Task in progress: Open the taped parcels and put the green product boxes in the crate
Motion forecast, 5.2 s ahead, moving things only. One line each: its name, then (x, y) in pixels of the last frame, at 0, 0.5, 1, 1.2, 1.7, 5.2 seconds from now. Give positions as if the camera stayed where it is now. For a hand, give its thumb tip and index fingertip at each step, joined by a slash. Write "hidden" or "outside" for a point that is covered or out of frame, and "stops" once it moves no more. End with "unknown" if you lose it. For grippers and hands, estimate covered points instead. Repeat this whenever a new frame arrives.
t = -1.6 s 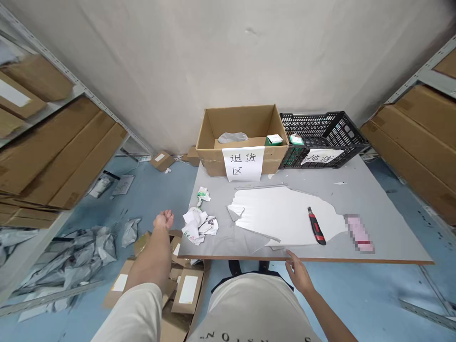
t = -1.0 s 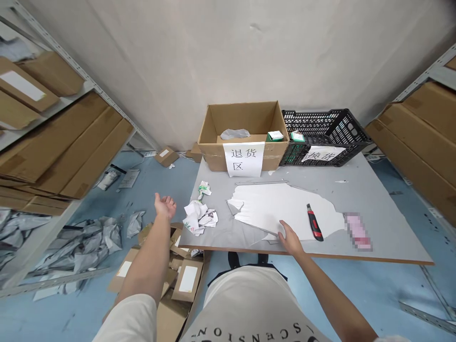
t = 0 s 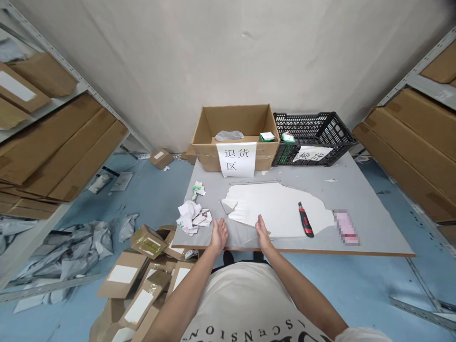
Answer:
small taped cardboard parcel with white label: (140, 305) (140, 305) (140, 305) (140, 305) (140, 305) (239, 212)
left hand: (212, 220)/(224, 217) (214, 220)/(220, 216) (206, 221)/(211, 215) (201, 225)/(203, 216) (173, 269)/(171, 259) unknown
right hand: (257, 223)/(260, 214) (254, 224)/(258, 213) (249, 217)/(251, 206) (244, 212)/(245, 201) (225, 215)/(222, 201) (263, 205)/(251, 207)

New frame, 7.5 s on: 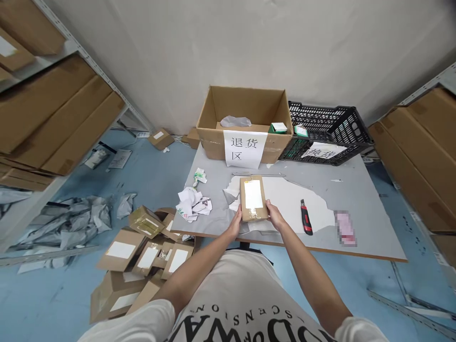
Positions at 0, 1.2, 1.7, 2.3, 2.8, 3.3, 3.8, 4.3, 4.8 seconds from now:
small taped cardboard parcel with white label: (253, 198) (249, 198) (248, 199) (249, 199) (250, 198) (250, 196) (248, 201) (246, 209) (246, 209)
left hand: (239, 210)/(241, 203) (227, 190)/(232, 189) (225, 207)/(230, 198) (222, 191)/(231, 187) (231, 192)/(231, 187) (226, 180)/(235, 188) (216, 196)/(225, 199) (215, 203)/(226, 206) (214, 190)/(233, 198)

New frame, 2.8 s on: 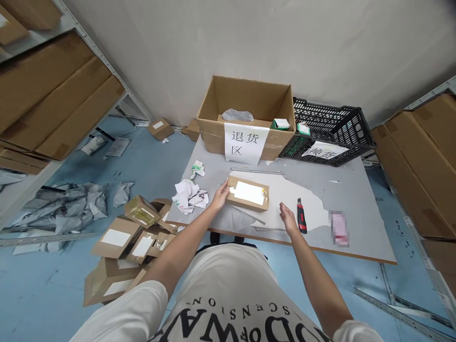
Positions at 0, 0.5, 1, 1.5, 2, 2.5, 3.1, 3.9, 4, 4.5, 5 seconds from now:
small taped cardboard parcel with white label: (248, 194) (248, 192) (246, 196) (243, 204) (243, 204) (245, 201) (246, 193) (246, 199) stops
left hand: (229, 186)/(229, 181) (224, 174)/(233, 182) (213, 189)/(223, 193) (212, 197)/(223, 200) (212, 183)/(230, 192) (212, 181)/(230, 187) (211, 185)/(222, 192) (225, 198)/(223, 200) (224, 197)/(223, 199) (243, 209)/(239, 188) (248, 213)/(243, 191)
right hand: (282, 205)/(279, 202) (273, 184)/(263, 189) (276, 204)/(268, 203) (272, 214)/(264, 210) (279, 197)/(264, 198) (280, 191)/(265, 195) (281, 200)/(272, 205) (271, 208)/(268, 213) (273, 208)/(268, 210) (297, 218)/(309, 215) (296, 223)/(303, 219)

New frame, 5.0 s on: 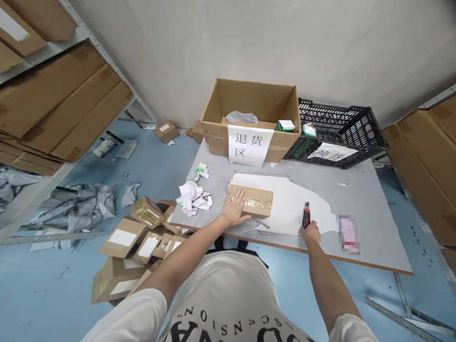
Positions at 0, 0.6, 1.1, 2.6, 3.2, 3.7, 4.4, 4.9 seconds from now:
red and black utility knife: (306, 217) (290, 214) (264, 205) (255, 196) (274, 202) (289, 208) (293, 218) (295, 220)
left hand: (252, 217)/(247, 194) (251, 216)/(247, 195) (241, 216)/(243, 205) (235, 214)/(244, 208) (235, 213)/(243, 207) (235, 213)/(243, 207) (248, 215)/(256, 188) (252, 215)/(259, 190)
right hand: (302, 228)/(310, 224) (291, 221)/(292, 211) (272, 213)/(266, 202) (262, 199)/(251, 195) (282, 205)/(271, 200) (303, 213)/(290, 206) (294, 225)/(296, 215) (296, 224)/(296, 224)

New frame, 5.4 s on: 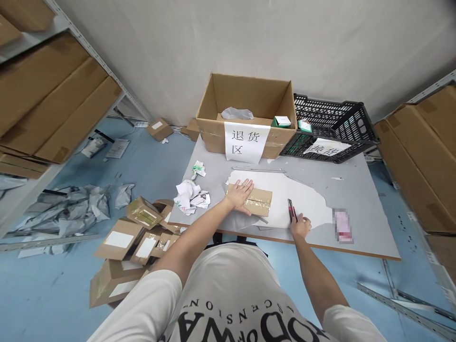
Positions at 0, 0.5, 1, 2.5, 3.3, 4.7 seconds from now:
left hand: (250, 212)/(254, 186) (246, 219)/(245, 200) (242, 220)/(244, 204) (242, 222)/(244, 204) (241, 221)/(244, 205) (243, 215)/(246, 185)
right hand: (296, 215)/(299, 211) (248, 199)/(247, 186) (247, 198)/(245, 186) (236, 192)/(231, 186) (232, 191)/(228, 185) (292, 217)/(295, 213)

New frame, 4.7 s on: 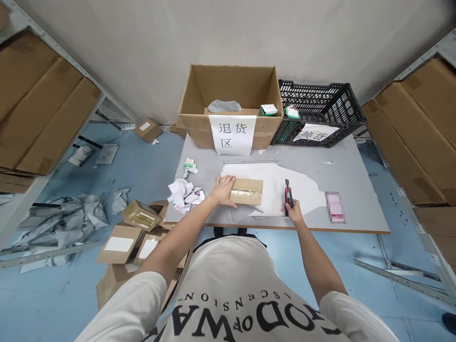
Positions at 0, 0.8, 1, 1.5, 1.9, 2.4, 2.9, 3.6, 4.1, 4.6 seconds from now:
red and black utility knife: (289, 197) (273, 206) (273, 204) (276, 209) (275, 205) (275, 203) (275, 205) (275, 214) (281, 211) (269, 204)
left hand: (237, 207)/(237, 178) (238, 208)/(236, 177) (238, 207)/(236, 177) (239, 205)/(237, 177) (239, 205)/(237, 177) (238, 205)/(237, 177) (239, 205)/(239, 178) (238, 205)/(239, 178) (240, 204)/(237, 176) (218, 172)/(226, 180)
right hand: (286, 204)/(289, 200) (276, 211)/(274, 203) (276, 209)/(274, 201) (280, 212)/(277, 204) (278, 208)/(276, 201) (278, 207)/(275, 199) (278, 209)/(275, 202) (278, 219)/(275, 211) (283, 215)/(280, 211) (268, 206)/(269, 205)

